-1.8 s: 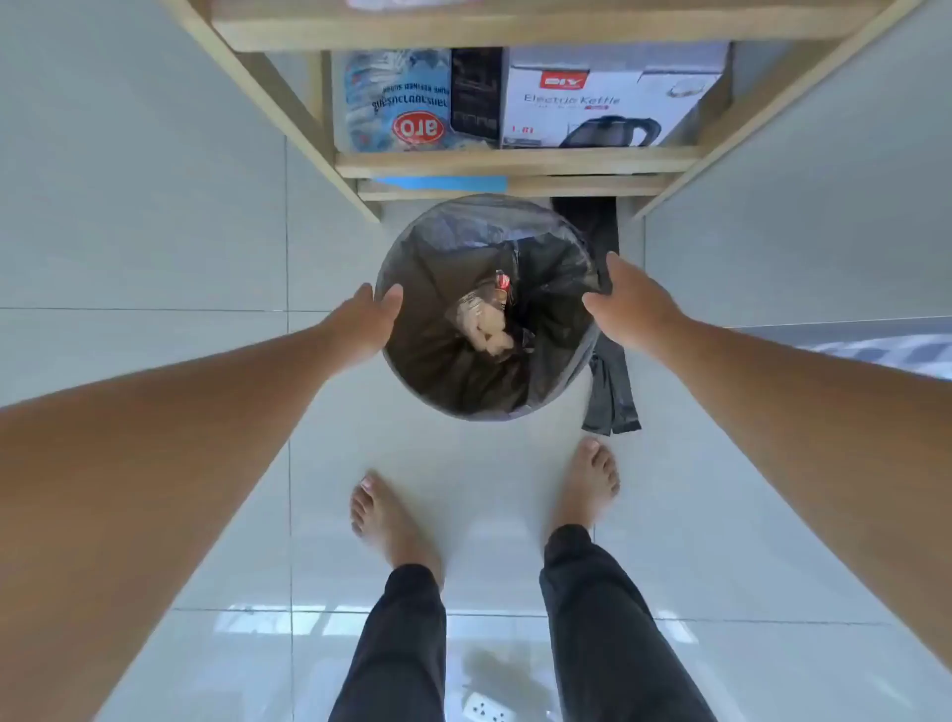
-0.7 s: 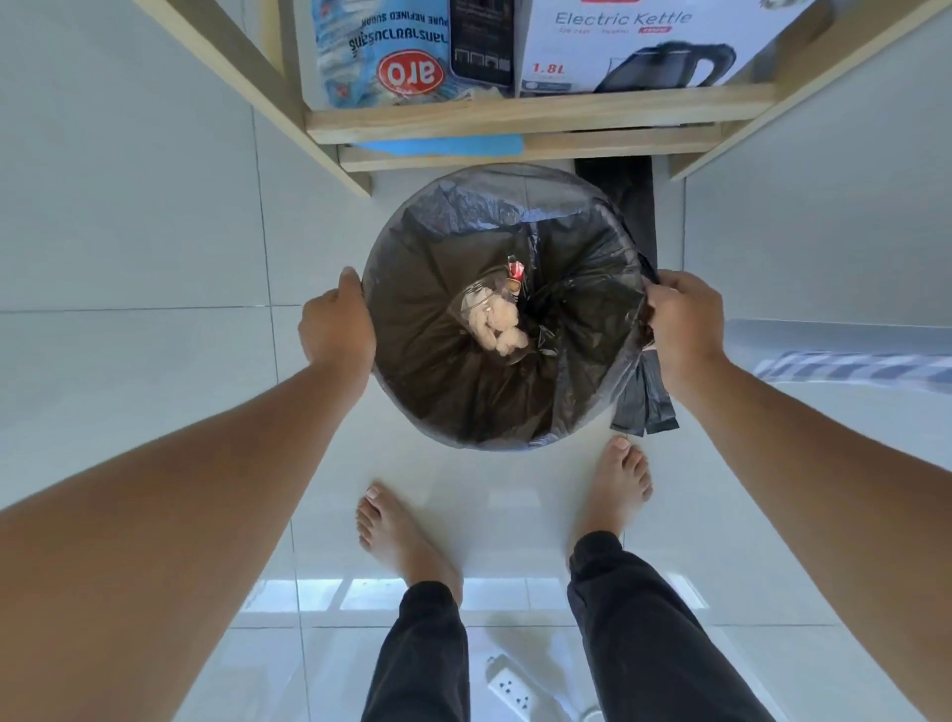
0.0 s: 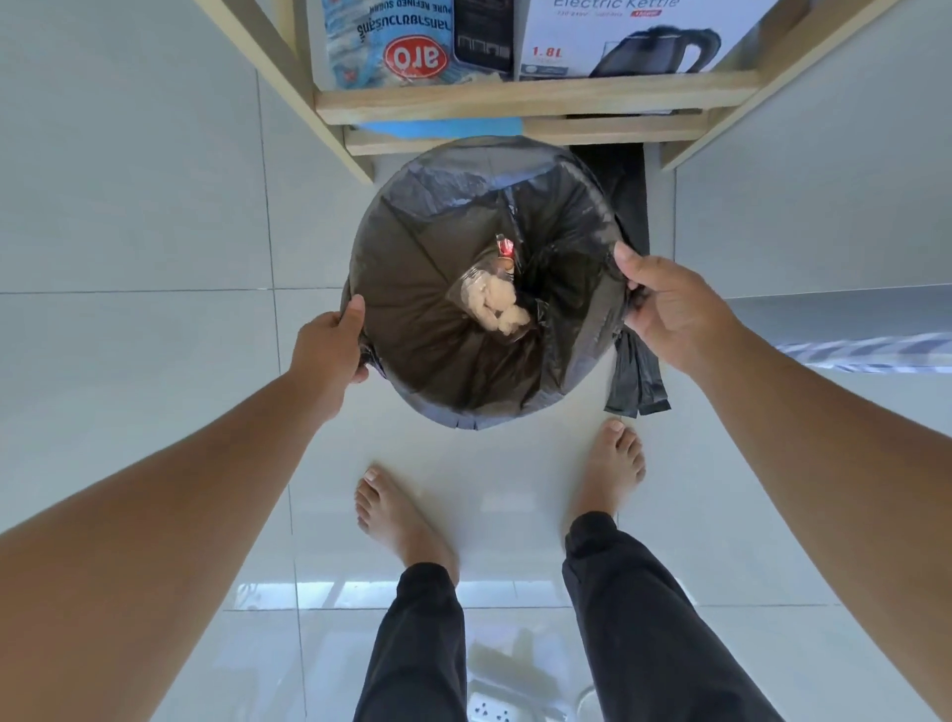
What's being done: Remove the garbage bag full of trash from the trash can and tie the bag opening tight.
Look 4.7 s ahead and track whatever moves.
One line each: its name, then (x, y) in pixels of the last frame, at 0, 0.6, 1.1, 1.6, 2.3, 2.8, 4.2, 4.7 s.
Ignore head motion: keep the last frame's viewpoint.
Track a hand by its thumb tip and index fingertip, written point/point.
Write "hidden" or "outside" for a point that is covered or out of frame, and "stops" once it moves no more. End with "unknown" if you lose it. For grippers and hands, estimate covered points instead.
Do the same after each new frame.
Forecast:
black garbage bag with trash: (489, 286) (491, 285) (478, 289) (449, 282) (426, 303) (423, 304) (397, 282) hidden
left hand: (357, 294)/(364, 325) (394, 370)/(386, 364) (396, 351)/(394, 378) (347, 322)/(378, 338) (276, 276)/(315, 305) (288, 287)/(322, 296) (77, 257)/(88, 328) unknown
right hand: (608, 254)/(617, 267) (610, 260)/(607, 281) (608, 292)/(608, 290) (581, 262)/(562, 288) (545, 285)/(550, 291) (558, 308)/(551, 299) (643, 236)/(681, 291) unknown

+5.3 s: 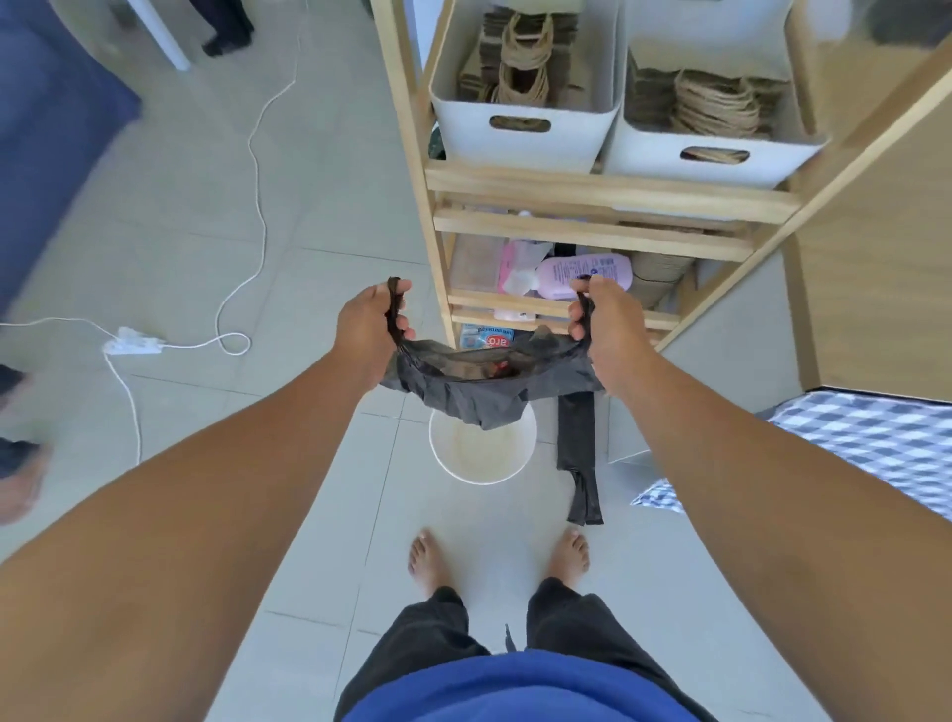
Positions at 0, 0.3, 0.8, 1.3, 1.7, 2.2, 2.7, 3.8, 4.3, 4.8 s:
black garbage bag with trash: (488, 380) (480, 373) (473, 369) (476, 362) (467, 397) (478, 374) (483, 391) (481, 384) (516, 374) (468, 341)
left hand: (385, 298)/(409, 293) (411, 270)/(408, 278) (428, 269)/(425, 276) (409, 262)/(436, 278) (433, 290)/(432, 285) (472, 290)/(468, 294) (459, 282)/(467, 296) (470, 320)/(481, 328) (422, 321)/(405, 340) (384, 215)/(385, 236)
right hand: (591, 291)/(571, 291) (555, 292)/(557, 280) (537, 280)/(534, 284) (546, 252)/(537, 265) (510, 291)/(512, 286) (497, 293)/(500, 296) (486, 288)/(497, 291) (541, 333)/(512, 341) (610, 297)/(582, 302) (581, 305)/(574, 313)

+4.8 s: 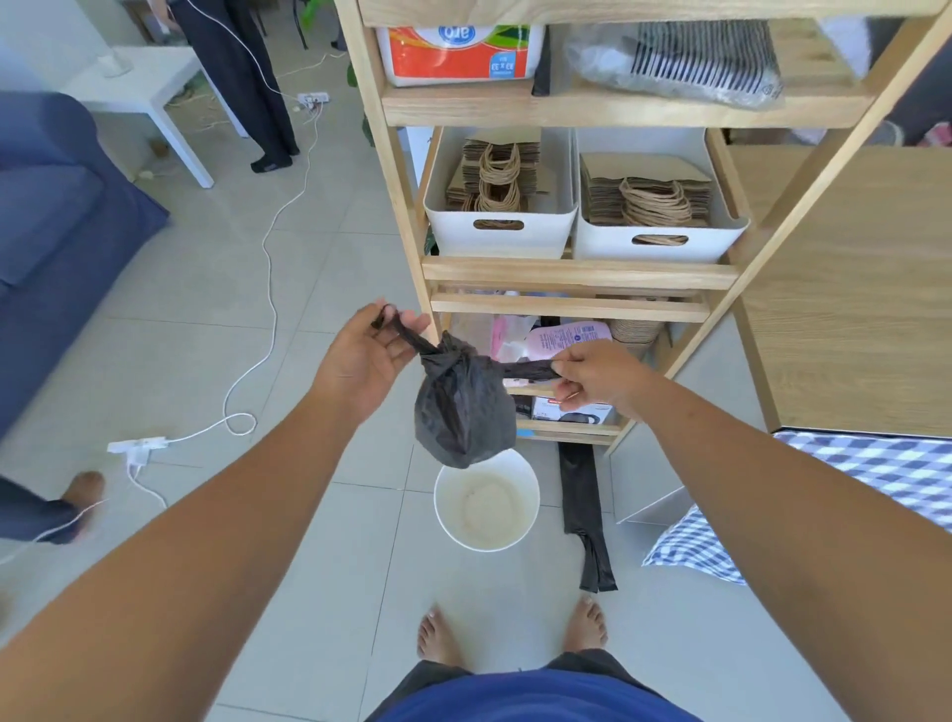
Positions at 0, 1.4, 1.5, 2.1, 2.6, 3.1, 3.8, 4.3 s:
black garbage bag with trash: (464, 405) (461, 438) (468, 442) (477, 433) (496, 422) (485, 416) (495, 425) (487, 422)
left hand: (390, 306)/(392, 323) (468, 377)/(481, 368) (466, 377)/(487, 371) (499, 364)/(476, 384) (482, 334)/(471, 349) (492, 333)/(486, 344) (472, 359)/(486, 358) (472, 359)/(471, 358)
right hand: (559, 369)/(554, 376) (494, 336)/(497, 333) (496, 335)/(498, 333) (508, 365)/(504, 351) (505, 348)/(516, 352) (493, 357)/(506, 352) (510, 360)/(495, 359) (522, 345)/(518, 343)

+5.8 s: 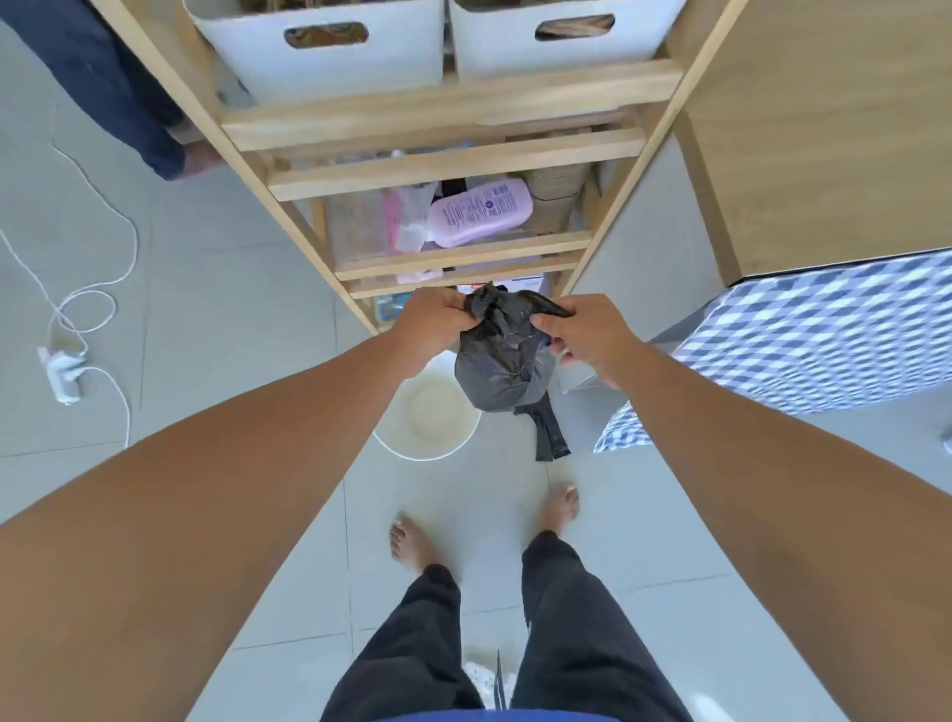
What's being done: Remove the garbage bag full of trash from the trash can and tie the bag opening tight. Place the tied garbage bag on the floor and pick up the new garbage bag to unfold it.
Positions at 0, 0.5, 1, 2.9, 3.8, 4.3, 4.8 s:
black garbage bag with trash: (504, 354) (533, 398) (583, 420) stops
empty black garbage bag: (546, 427) (546, 427) (546, 427) (529, 390) (497, 348) (445, 373) (415, 373)
left hand: (473, 323)/(478, 313) (516, 369)/(514, 379) (566, 399)/(566, 405) (525, 411)/(526, 412) (483, 362)/(488, 347) (362, 381)/(367, 382) (366, 374)/(370, 388)
right hand: (532, 320)/(538, 324) (557, 372)/(567, 382) (601, 393)/(605, 403) (555, 426)/(554, 429) (540, 331)/(544, 341) (519, 337)/(531, 349) (511, 335)/(512, 363)

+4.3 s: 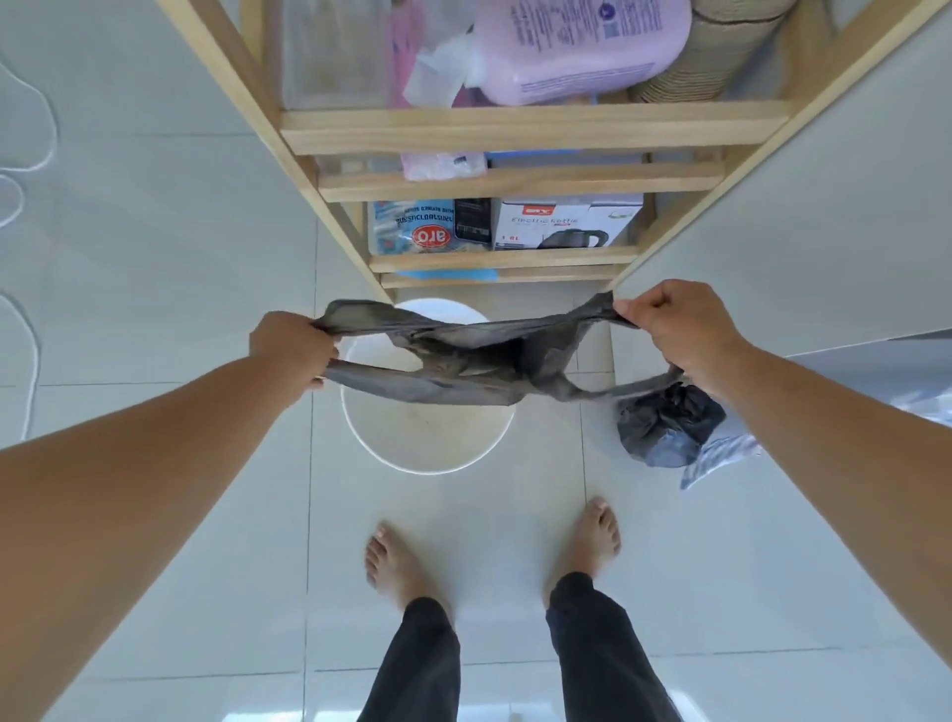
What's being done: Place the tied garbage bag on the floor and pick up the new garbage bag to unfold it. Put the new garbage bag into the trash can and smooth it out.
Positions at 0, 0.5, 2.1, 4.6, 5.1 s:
empty black garbage bag: (491, 357) (436, 349) (430, 352) (445, 357) (440, 361)
left hand: (325, 343)/(334, 346) (321, 335)/(326, 365) (334, 312)/(327, 339) (363, 385)/(370, 391) (366, 424)/(372, 416)
right hand: (615, 295)/(631, 319) (608, 289)/(599, 341) (507, 301)/(523, 326) (528, 322)/(534, 302) (495, 347)/(496, 367)

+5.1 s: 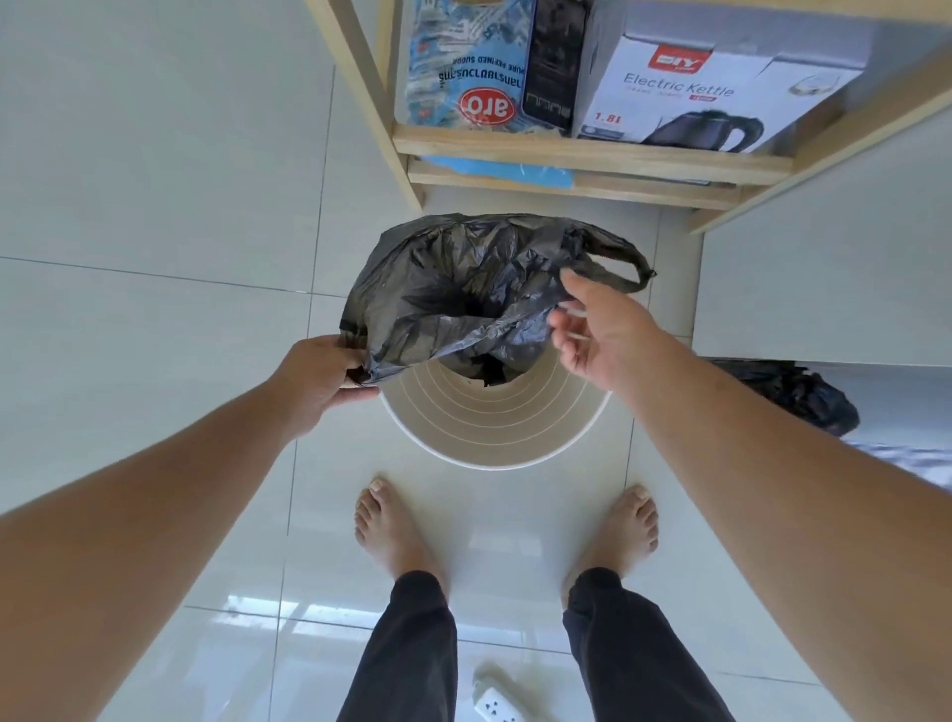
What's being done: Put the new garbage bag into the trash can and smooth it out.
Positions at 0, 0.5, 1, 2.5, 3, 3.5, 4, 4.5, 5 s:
empty black garbage bag: (476, 293) (494, 353) (491, 414) (492, 346) (495, 329) (488, 328) (490, 336) stops
white round trash can: (491, 357) (491, 357) (491, 357) (491, 357) (501, 363) (501, 374) (501, 371) (505, 379) (504, 385)
left hand: (365, 365)/(374, 356) (362, 392)/(376, 392) (368, 413)/(391, 438) (392, 288)/(389, 260) (429, 281)/(424, 271) (414, 263)/(413, 274) (450, 228)/(433, 274) (435, 254)/(427, 266) (367, 354)/(376, 335)
right hand: (562, 283)/(557, 312) (617, 396)/(619, 410) (620, 438)/(633, 432) (602, 253)/(611, 271) (586, 257)/(601, 269) (591, 268)/(596, 273) (599, 254)/(604, 273) (593, 262)/(612, 276) (605, 339)/(595, 335)

